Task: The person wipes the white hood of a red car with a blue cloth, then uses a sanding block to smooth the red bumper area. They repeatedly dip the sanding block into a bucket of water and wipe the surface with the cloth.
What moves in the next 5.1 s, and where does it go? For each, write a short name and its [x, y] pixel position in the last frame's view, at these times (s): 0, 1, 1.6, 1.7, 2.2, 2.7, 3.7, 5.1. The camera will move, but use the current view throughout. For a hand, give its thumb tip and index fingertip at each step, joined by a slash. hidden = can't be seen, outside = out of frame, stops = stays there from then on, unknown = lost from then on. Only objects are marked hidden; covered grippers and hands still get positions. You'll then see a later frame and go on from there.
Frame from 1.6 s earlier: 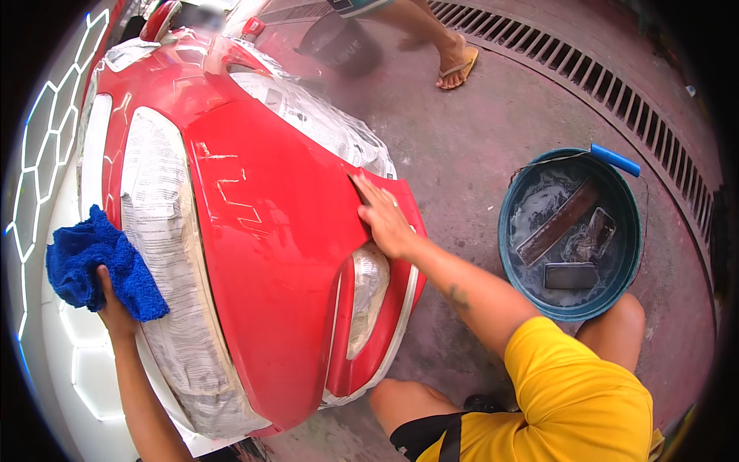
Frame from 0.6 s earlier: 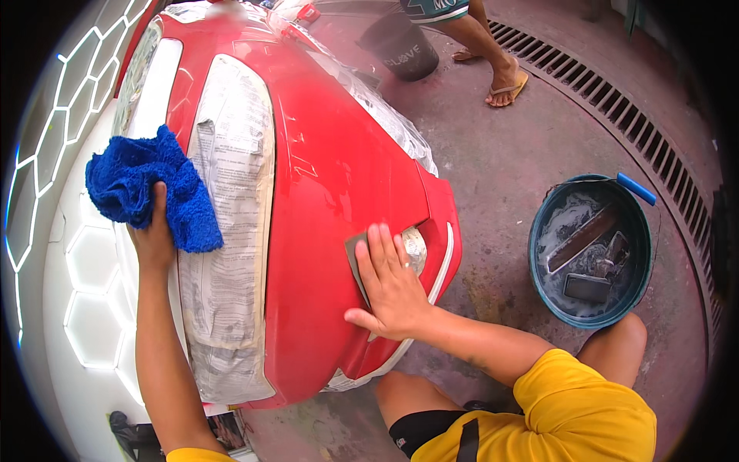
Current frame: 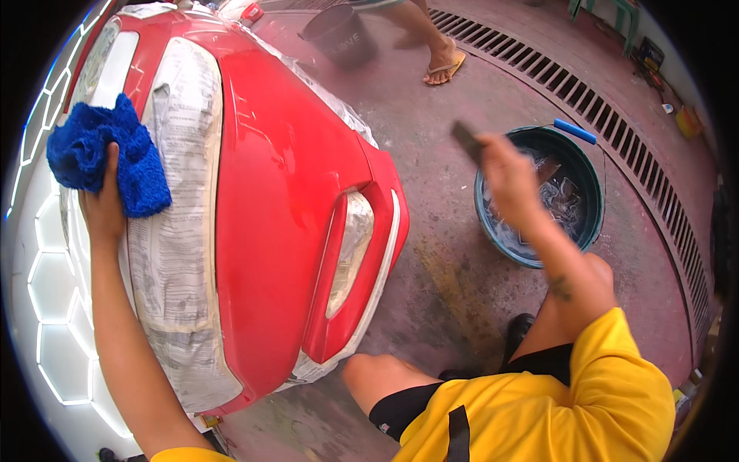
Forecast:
blue microfiber cloth: [109, 152] [123, 133] [120, 137] [125, 128] [127, 123] [137, 124] [438, 326] [470, 346]
dark gray sanding pad: [469, 143] [609, 168] [470, 126] [357, 138] [274, 144] [253, 200] [239, 313] [247, 355]
left hand: [110, 169]/[110, 142] [133, 134]/[125, 123] [125, 127]/[125, 129] [127, 125]/[129, 128] [134, 122]/[127, 122] [140, 120]/[129, 116] [446, 337]/[428, 318] [471, 306]/[446, 283]
right hand: [481, 153]/[475, 141] [615, 176]/[612, 162] [463, 131]/[448, 98] [347, 145]/[326, 111] [267, 159]/[238, 138] [268, 252]/[240, 227] [288, 337]/[243, 336] [284, 377]/[253, 372]

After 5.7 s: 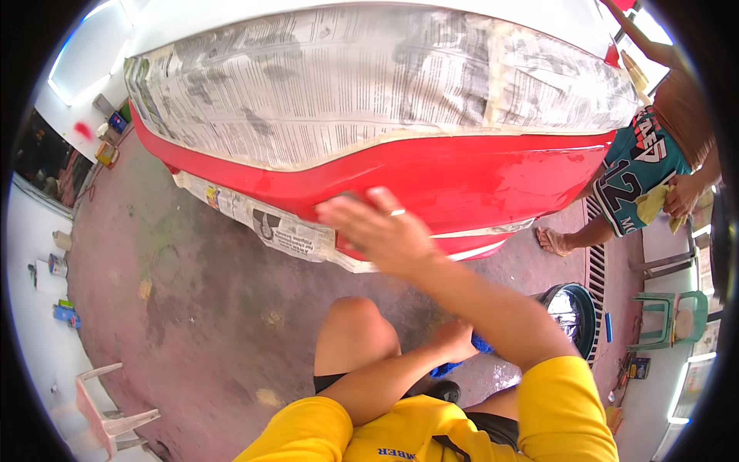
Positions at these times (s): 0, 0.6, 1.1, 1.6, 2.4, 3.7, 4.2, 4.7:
blue microfiber cloth: [476, 344] [486, 340] [448, 375] [442, 382] [503, 342] [331, 355] [348, 350] [355, 347]
dark gray sanding pad: [349, 201] [384, 214] [343, 220] [297, 213] [480, 197] [543, 181] [528, 194] [541, 196]
left hand: [488, 345]/[487, 312] [479, 351]/[480, 323] [489, 357]/[490, 331] [481, 362]/[489, 332] [494, 364]/[500, 328] [336, 362]/[334, 341] [344, 356]/[351, 333] [348, 355]/[360, 332]
right hand: [365, 237]/[338, 207] [396, 246]/[367, 226] [370, 260]/[350, 226] [338, 247]/[312, 224] [436, 224]/[450, 174] [502, 182]/[545, 174] [519, 176]/[549, 199] [526, 183]/[553, 209]

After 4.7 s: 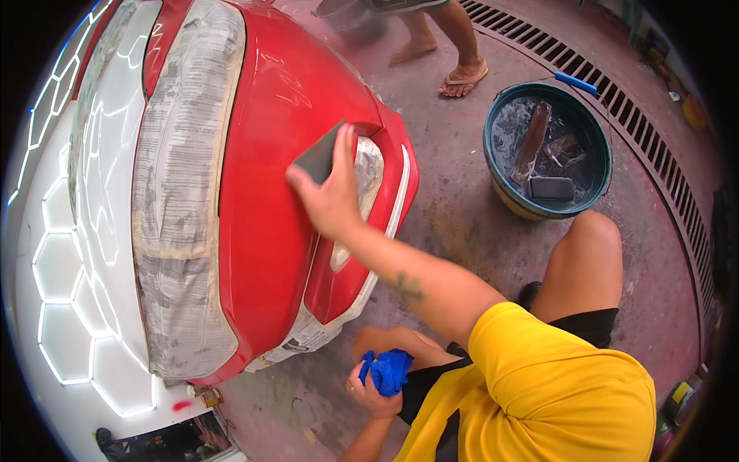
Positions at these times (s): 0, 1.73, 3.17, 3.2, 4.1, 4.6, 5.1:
blue microfiber cloth: [388, 370] [389, 363] [390, 368] [390, 370] [395, 364] [398, 367] [399, 359]
dark gray sanding pad: [319, 156] [355, 140] [389, 112] [384, 115] [398, 170] [379, 163] [338, 300]
left hand: [396, 374]/[373, 363] [397, 367]/[374, 355] [398, 374]/[375, 362] [398, 373]/[374, 362] [397, 368]/[377, 356] [400, 371]/[382, 358] [402, 364]/[384, 350]
right hand: [292, 181]/[347, 134] [342, 140]/[353, 129] [371, 109]/[376, 124] [370, 111]/[373, 125] [400, 166]/[375, 148] [391, 164]/[357, 158] [346, 292]/[320, 282]

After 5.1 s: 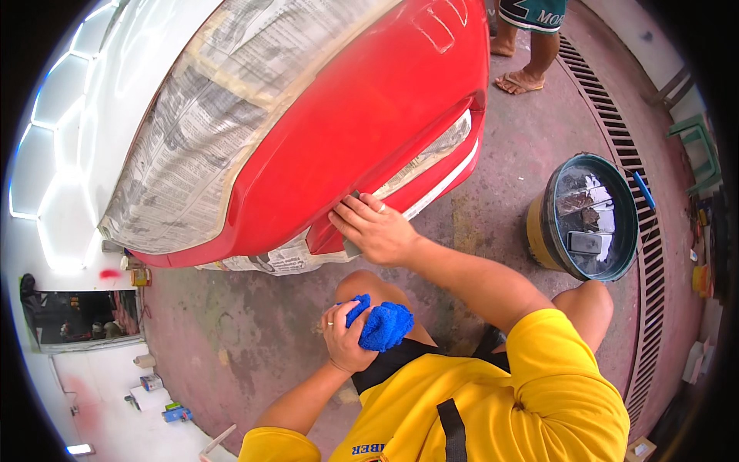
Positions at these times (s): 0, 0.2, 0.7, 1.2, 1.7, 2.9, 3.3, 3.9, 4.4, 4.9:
blue microfiber cloth: [381, 325] [377, 333] [383, 328] [384, 333] [386, 334] [342, 349] [343, 345] [348, 347] [347, 358] [350, 344]
dark gray sanding pad: [351, 237] [427, 179] [391, 214] hidden hidden [338, 228] [339, 229] [340, 224] [314, 249] [357, 207]
left hand: [380, 331]/[371, 309] [378, 338]/[367, 316] [383, 337]/[375, 312] [386, 339]/[374, 319] [386, 341]/[377, 319] [348, 353]/[333, 332] [350, 350]/[335, 328] stops
right hand: [363, 233]/[343, 209] [422, 182]/[400, 156] [388, 216]/[359, 197] [338, 261]/[323, 242] [334, 259]/[319, 241] [335, 218]/[350, 211] [339, 213]/[341, 211] [333, 219]/[327, 221] [307, 237]/[295, 254] [334, 204]/[344, 192]

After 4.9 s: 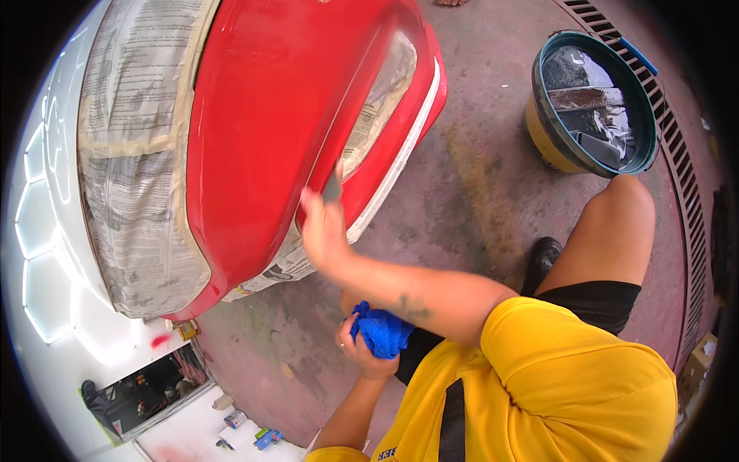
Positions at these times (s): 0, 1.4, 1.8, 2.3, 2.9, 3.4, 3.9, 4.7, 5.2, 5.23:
blue microfiber cloth: [382, 330] [395, 320] [398, 315] [395, 310] [397, 319] [383, 318] [387, 318] [374, 359] stops
dark gray sanding pad: [331, 188] [433, 27] [397, 115] [375, 138] [547, 100] [635, 101] [535, 27] [416, 151] [443, 115] [446, 106]
left hand: [391, 335]/[360, 325] [398, 323]/[375, 308] [402, 320]/[378, 306] [400, 316]/[377, 299] [401, 322]/[375, 307] [391, 323]/[366, 309] [395, 322]/[371, 308] [391, 359]/[346, 343] stops
right hand: [304, 197]/[314, 178] [435, 67]/[430, 23] [412, 110]/[371, 89] [385, 146]/[357, 112] [593, 101]/[591, 88] [655, 106]/[657, 94] [546, 51]/[537, 20] [413, 140]/[422, 144] [429, 109]/[446, 118] [433, 101]/[450, 111]

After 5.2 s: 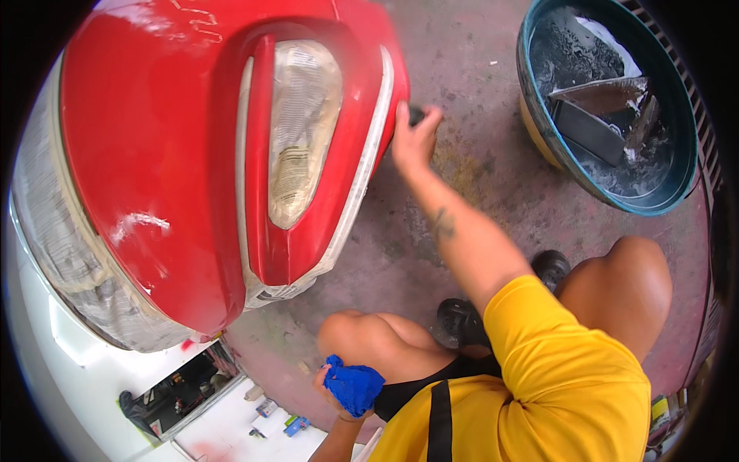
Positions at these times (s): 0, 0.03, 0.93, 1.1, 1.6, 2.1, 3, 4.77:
blue microfiber cloth: [353, 386] [352, 387] [179, 117] [179, 138] [186, 124] [188, 114] [190, 122] [217, 82]
dark gray sanding pad: [415, 114] [417, 102] [397, 127] [405, 83] [407, 104] [407, 81] [385, 43] hidden
left hand: [376, 385]/[328, 370] [376, 387]/[328, 370] [146, 117]/[147, 52] [141, 130]/[147, 73] [158, 115]/[138, 60] [158, 110]/[144, 65] [162, 122]/[138, 76] [180, 87]/[173, 42]
right hand: [395, 111]/[419, 116] [398, 100]/[424, 105] [384, 115]/[416, 109] [389, 87]/[424, 82] [391, 92]/[424, 83] [389, 78]/[414, 64] [388, 61]/[387, 42] [371, 189]/[388, 163]

